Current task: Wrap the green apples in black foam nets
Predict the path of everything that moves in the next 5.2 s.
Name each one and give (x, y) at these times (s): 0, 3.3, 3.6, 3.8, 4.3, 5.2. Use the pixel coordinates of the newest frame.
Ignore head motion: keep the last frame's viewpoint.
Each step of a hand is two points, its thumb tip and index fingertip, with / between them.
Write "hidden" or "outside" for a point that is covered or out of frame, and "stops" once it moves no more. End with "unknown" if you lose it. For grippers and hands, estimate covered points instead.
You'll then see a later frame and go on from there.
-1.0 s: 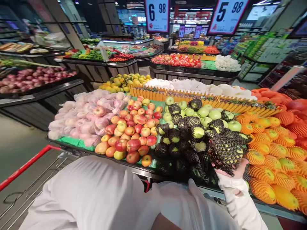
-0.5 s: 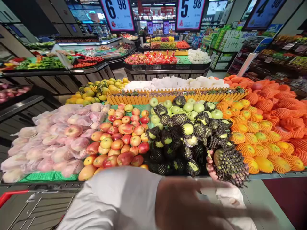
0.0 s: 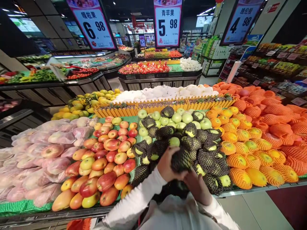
bunch of black foam nets: hidden hidden (33, 206) (91, 157) (106, 160) (106, 160)
black foam net: hidden hidden hidden hidden (112, 161) (195, 163)

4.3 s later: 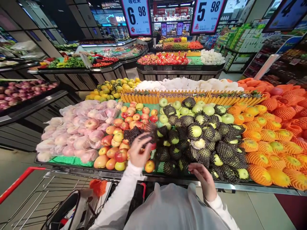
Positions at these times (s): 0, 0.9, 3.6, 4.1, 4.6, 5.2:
green apple: hidden hidden (191, 159) (196, 153) (176, 130) hidden
black foam net: (150, 133) (217, 150) (190, 158) (196, 153) (176, 130) hidden
left hand: (149, 144)/(151, 138) (172, 126)/(165, 121) (185, 145)/(191, 155) (192, 153)/(188, 142) (179, 137)/(172, 123) (171, 125)/(169, 116)
right hand: (194, 170)/(190, 166) (212, 147)/(213, 147) (191, 169)/(192, 147) (199, 163)/(196, 145) (194, 147)/(195, 133) (185, 133)/(181, 130)

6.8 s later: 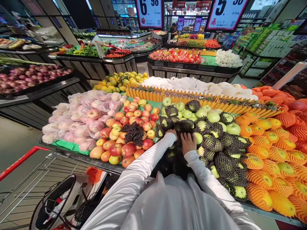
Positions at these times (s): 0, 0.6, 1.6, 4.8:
green apple: hidden (169, 126) (203, 172) (189, 158)
left hand: (178, 135)/(175, 132) (174, 129)/(166, 122) (137, 134)/(137, 133) (184, 157)/(188, 151)
right hand: (184, 143)/(182, 134) (181, 143)/(181, 132) (212, 170)/(194, 166) (193, 163)/(193, 150)

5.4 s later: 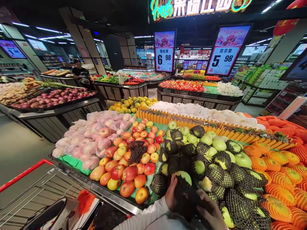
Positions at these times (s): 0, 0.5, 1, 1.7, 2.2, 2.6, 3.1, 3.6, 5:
green apple: (183, 182) (181, 200) (186, 202) (233, 174) (197, 196) (166, 177) (174, 182) (182, 187) hidden
black foam net: (187, 198) (181, 197) (183, 201) (238, 174) (205, 200) (171, 173) (178, 180) (186, 187) hidden
left hand: (176, 178)/(181, 175) (172, 180)/(187, 185) (182, 190)/(189, 193) (187, 160)/(182, 148) (201, 218)/(200, 182) (171, 186)/(159, 161) (178, 192)/(174, 171) (186, 202)/(182, 177) (171, 170)/(165, 162)
right hand: (199, 205)/(197, 201) (196, 195)/(187, 188) (182, 224)/(188, 186) (223, 174)/(238, 164) (216, 195)/(204, 186) (200, 187)/(196, 179) (203, 194)/(202, 185) (194, 195)/(194, 196) (194, 190)/(194, 178)

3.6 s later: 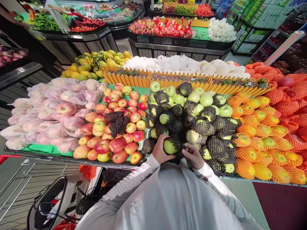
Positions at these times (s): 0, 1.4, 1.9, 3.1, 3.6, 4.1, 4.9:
green apple: (206, 100) (206, 100) (206, 100) (207, 96) (186, 124) (180, 138) hidden
black foam net: hidden (161, 137) (180, 142) hidden (195, 165) (184, 152) (169, 149)
left hand: (175, 155)/(170, 138) (158, 134)/(150, 128) (176, 146)/(174, 138) unknown
right hand: (182, 150)/(182, 150) (182, 146)/(182, 136) (182, 146)/(183, 139) (202, 101)/(208, 92) (194, 115)/(183, 118) (192, 132)/(181, 126) (196, 147)/(190, 146)

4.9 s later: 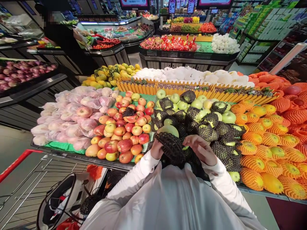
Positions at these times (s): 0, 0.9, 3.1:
right hand: (196, 146)/(191, 146) (182, 145)/(180, 135) (196, 102)/(202, 99)

